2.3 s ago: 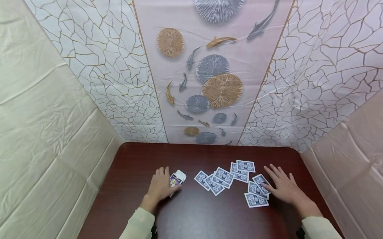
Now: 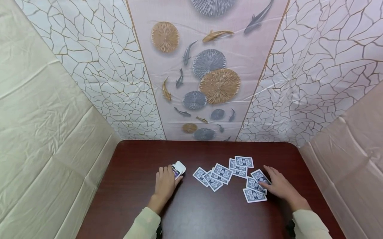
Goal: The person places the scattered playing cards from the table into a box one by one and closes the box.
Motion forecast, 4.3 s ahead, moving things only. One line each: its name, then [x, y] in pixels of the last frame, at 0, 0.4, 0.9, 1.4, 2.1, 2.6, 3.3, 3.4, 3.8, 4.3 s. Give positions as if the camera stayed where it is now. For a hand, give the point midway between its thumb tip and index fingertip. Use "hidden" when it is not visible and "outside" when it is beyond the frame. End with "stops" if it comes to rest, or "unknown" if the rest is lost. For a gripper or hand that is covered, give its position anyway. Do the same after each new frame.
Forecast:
playing card box: [175, 173] [175, 170] [176, 168] [179, 166] [182, 167] stops
left hand: [180, 171] [180, 169] [180, 167] [183, 165] [186, 166] [189, 166] stops

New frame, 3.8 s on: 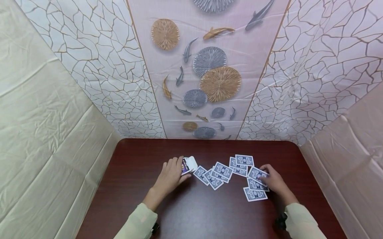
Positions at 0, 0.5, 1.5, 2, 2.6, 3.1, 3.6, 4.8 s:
playing card box: [186, 167] [186, 166] [188, 163] [190, 161] [194, 159] [197, 158] [201, 155] [209, 150]
blue-backed playing card: [259, 175] [259, 173] [250, 166] [243, 162] [232, 157] [226, 155] [222, 152] [226, 149]
left hand: [190, 165] [190, 164] [193, 161] [195, 160] [199, 158] [202, 158] [206, 155] [215, 151]
right hand: [264, 173] [265, 170] [255, 163] [249, 160] [240, 154] [233, 153] [229, 149] [233, 148]

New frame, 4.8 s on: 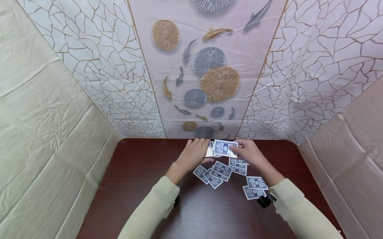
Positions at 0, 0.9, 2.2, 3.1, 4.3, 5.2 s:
right hand: [233, 146] [231, 146] [231, 144] [225, 149] [225, 147] [252, 159]

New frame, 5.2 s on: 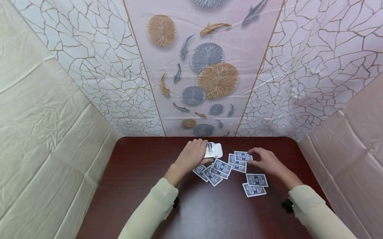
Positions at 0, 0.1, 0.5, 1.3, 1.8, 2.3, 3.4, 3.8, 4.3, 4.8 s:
right hand: [251, 157] [252, 160] [256, 170] [258, 180] [259, 180] [259, 180] [262, 176] [262, 175] [263, 174] [262, 171]

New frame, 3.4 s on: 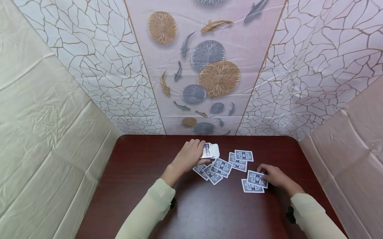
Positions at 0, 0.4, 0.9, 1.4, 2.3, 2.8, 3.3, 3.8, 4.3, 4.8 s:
blue-backed playing card: [257, 179] [256, 178] [258, 178] [256, 174] [248, 164] [239, 155] [231, 150] [227, 149] [226, 153] [224, 152]
right hand: [263, 175] [263, 174] [264, 173] [263, 171] [255, 160] [247, 152] [239, 147] [237, 146] [234, 149] [231, 147]

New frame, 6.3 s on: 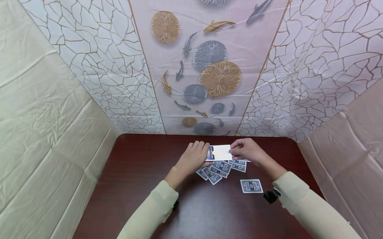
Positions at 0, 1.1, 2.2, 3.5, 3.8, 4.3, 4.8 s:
playing card box: [210, 153] [210, 153] [208, 153] [202, 152] stops
left hand: [214, 154] [214, 154] [211, 153] [206, 154] stops
right hand: [232, 151] [223, 151] [218, 150] [247, 173] [250, 181] [252, 185] [253, 186]

